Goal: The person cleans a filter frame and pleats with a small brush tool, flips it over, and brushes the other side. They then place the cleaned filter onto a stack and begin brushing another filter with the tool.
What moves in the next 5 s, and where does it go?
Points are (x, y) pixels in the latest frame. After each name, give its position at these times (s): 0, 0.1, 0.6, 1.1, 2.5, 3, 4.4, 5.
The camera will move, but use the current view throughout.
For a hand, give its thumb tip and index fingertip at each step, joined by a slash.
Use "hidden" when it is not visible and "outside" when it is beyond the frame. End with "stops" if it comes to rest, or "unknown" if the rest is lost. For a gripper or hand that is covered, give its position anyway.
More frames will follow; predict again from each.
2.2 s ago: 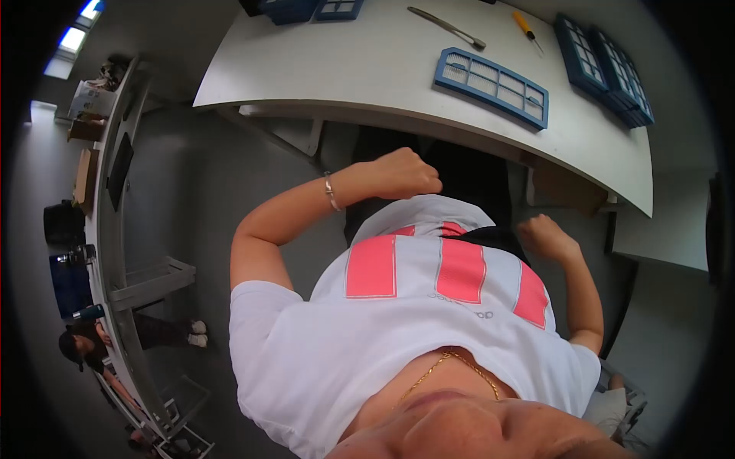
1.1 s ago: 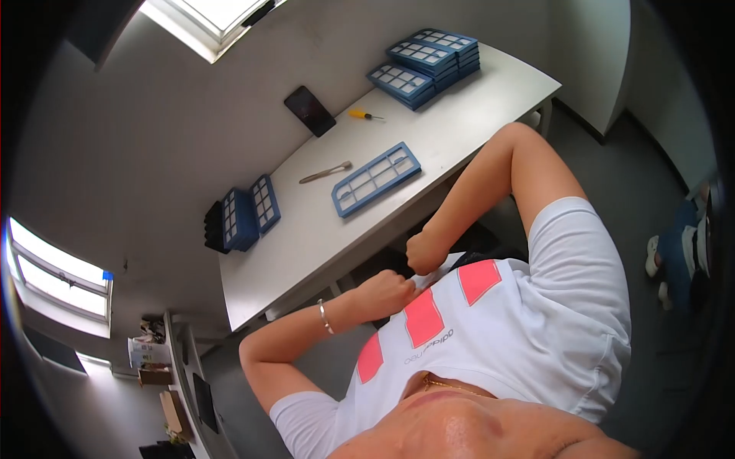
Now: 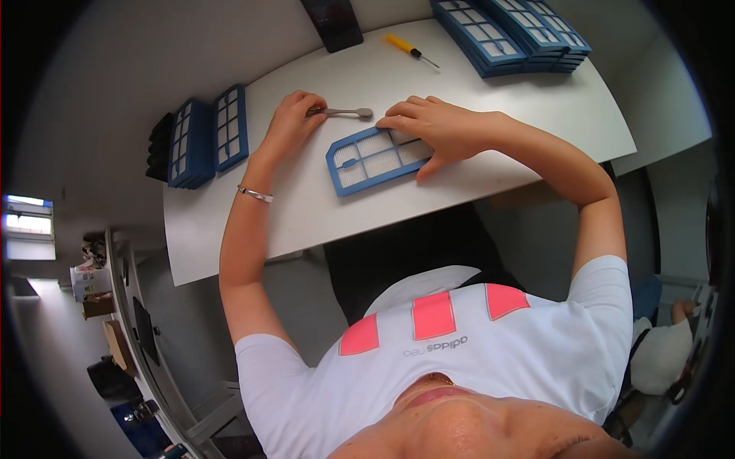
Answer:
blue framed pleated filter: (390, 154) (389, 149) (394, 127) (395, 124) (363, 134) (380, 134) (380, 141) (379, 143)
small gray brush: (335, 112) (328, 113) (325, 128) (311, 127) (289, 106) (314, 121) (311, 120) (323, 122)
left hand: (321, 117)/(321, 107) (314, 116)/(313, 110) (315, 132)/(323, 120) (306, 125)/(306, 121) (278, 87)/(295, 94) (316, 103)/(314, 110) (311, 103)/(311, 108) (322, 105)/(323, 111)
right hand: (422, 184)/(383, 124) (419, 173)/(382, 117) (416, 148)/(391, 95) (421, 146)/(391, 94) (342, 167)/(319, 115) (401, 177)/(362, 116) (399, 179)/(361, 123) (399, 182)/(360, 127)

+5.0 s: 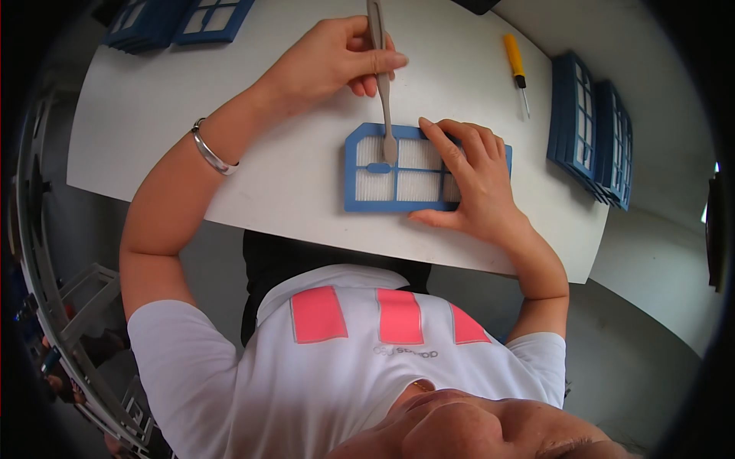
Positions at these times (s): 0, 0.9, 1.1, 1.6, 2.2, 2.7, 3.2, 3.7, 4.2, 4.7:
blue framed pleated filter: (435, 169) (436, 164) (436, 163) (437, 160) (437, 156) (439, 154) (439, 154) (435, 158) (420, 161) (414, 171)
small gray brush: (381, 76) (392, 93) (391, 90) (390, 84) (384, 89) (381, 81) (379, 88) (362, 83) (372, 86) (383, 109)
left hand: (404, 58)/(391, 58) (410, 65)/(398, 67) (415, 74)/(402, 70) (410, 70)/(396, 68) (404, 66)/(392, 66) (402, 56)/(391, 56) (400, 75)/(387, 76) (382, 62)/(372, 35) (389, 54)/(374, 42) (400, 82)/(393, 36)

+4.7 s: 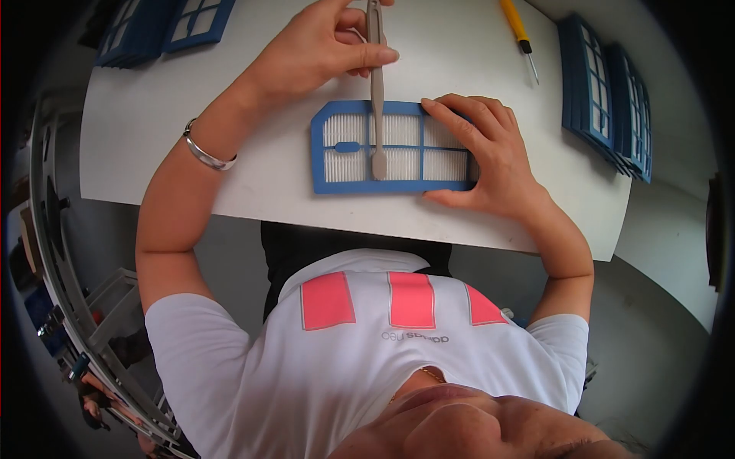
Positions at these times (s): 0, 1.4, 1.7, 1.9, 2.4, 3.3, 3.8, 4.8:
small gray brush: (377, 86) (370, 66) (377, 66) (368, 54) (376, 51) (387, 69) (392, 84) (395, 96)
left hand: (390, 56)/(379, 11) (378, 30)/outside (383, 29)/outside (370, 17)/outside (375, 17)/outside (389, 33)/outside (400, 58)/(384, 19) (398, 62)/(387, 25)

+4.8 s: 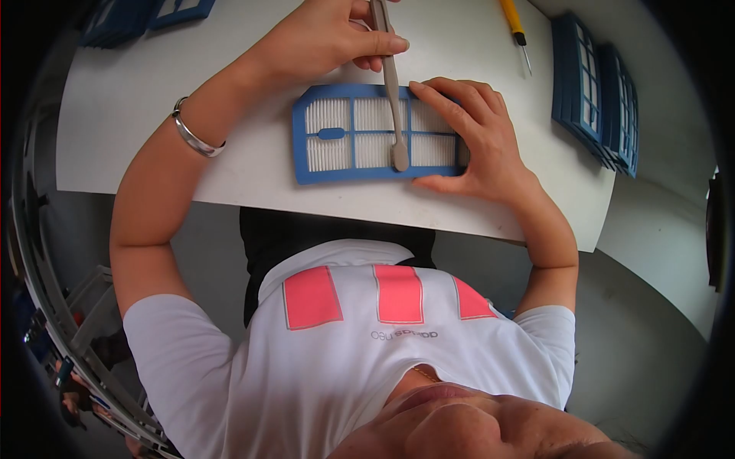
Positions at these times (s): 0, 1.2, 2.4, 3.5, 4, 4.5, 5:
blue framed pleated filter: (401, 133) (400, 126) (360, 132) (354, 142) (352, 150) (350, 148) hidden
small gray brush: (390, 77) (368, 42) (363, 60) (357, 36) (383, 52) (377, 42) (397, 71)
left hand: (397, 41)/(386, 5) (380, 7)/outside (383, 23)/outside (371, 1)/outside (391, 9)/outside (380, 5)/outside (415, 39)/outside
right hand: (419, 177)/(417, 86) (419, 169)/(418, 82) (419, 177)/(431, 80) (414, 188)/(418, 90) stops

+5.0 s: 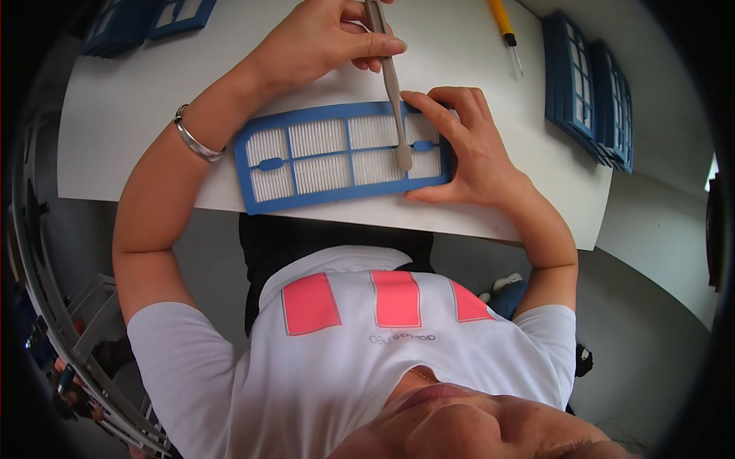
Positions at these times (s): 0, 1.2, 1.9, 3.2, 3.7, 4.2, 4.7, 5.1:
small gray brush: (389, 77) (380, 93) (364, 77) (374, 65) (370, 59) (387, 69) (389, 67) (404, 92)
left hand: (405, 44)/(386, 7) (392, 48)/(378, 13) (378, 46)/(370, 11) (374, 22)/outside (381, 33)/(356, 3) (392, 37)/outside (389, 36)/outside (406, 62)/(385, 21)

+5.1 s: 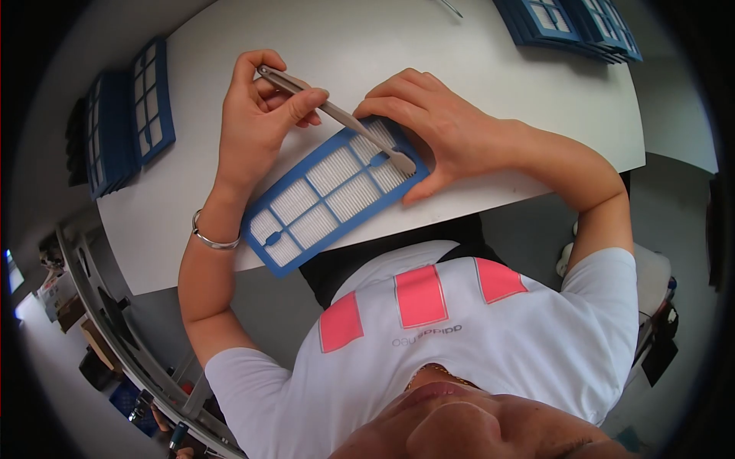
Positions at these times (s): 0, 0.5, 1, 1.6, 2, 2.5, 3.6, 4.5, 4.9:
blue framed pleated filter: (326, 196) (331, 198) (333, 198) (330, 195) (321, 197) (423, 189) (414, 137) (310, 196) (325, 199)
small gray brush: (336, 114) (323, 110) (334, 125) (315, 126) (257, 60) (253, 45) (239, 48) (292, 92) (335, 128)
left hand: (317, 90)/(283, 66) (310, 92)/(279, 72) (312, 106)/(280, 81) (296, 99)/(271, 80) (211, 59)/(204, 52) (213, 51)/(199, 53) (200, 49)/(191, 53) (269, 74)/(247, 64) (311, 102)/(289, 84)
right hand: (408, 186)/(364, 115) (408, 188)/(364, 117) (409, 188)/(365, 117) (410, 188)/(367, 117) (400, 195)/(347, 124) (510, 181)/(442, 227) (461, 77)/(473, 140) (402, 184)/(350, 111) (401, 184)/(356, 118)

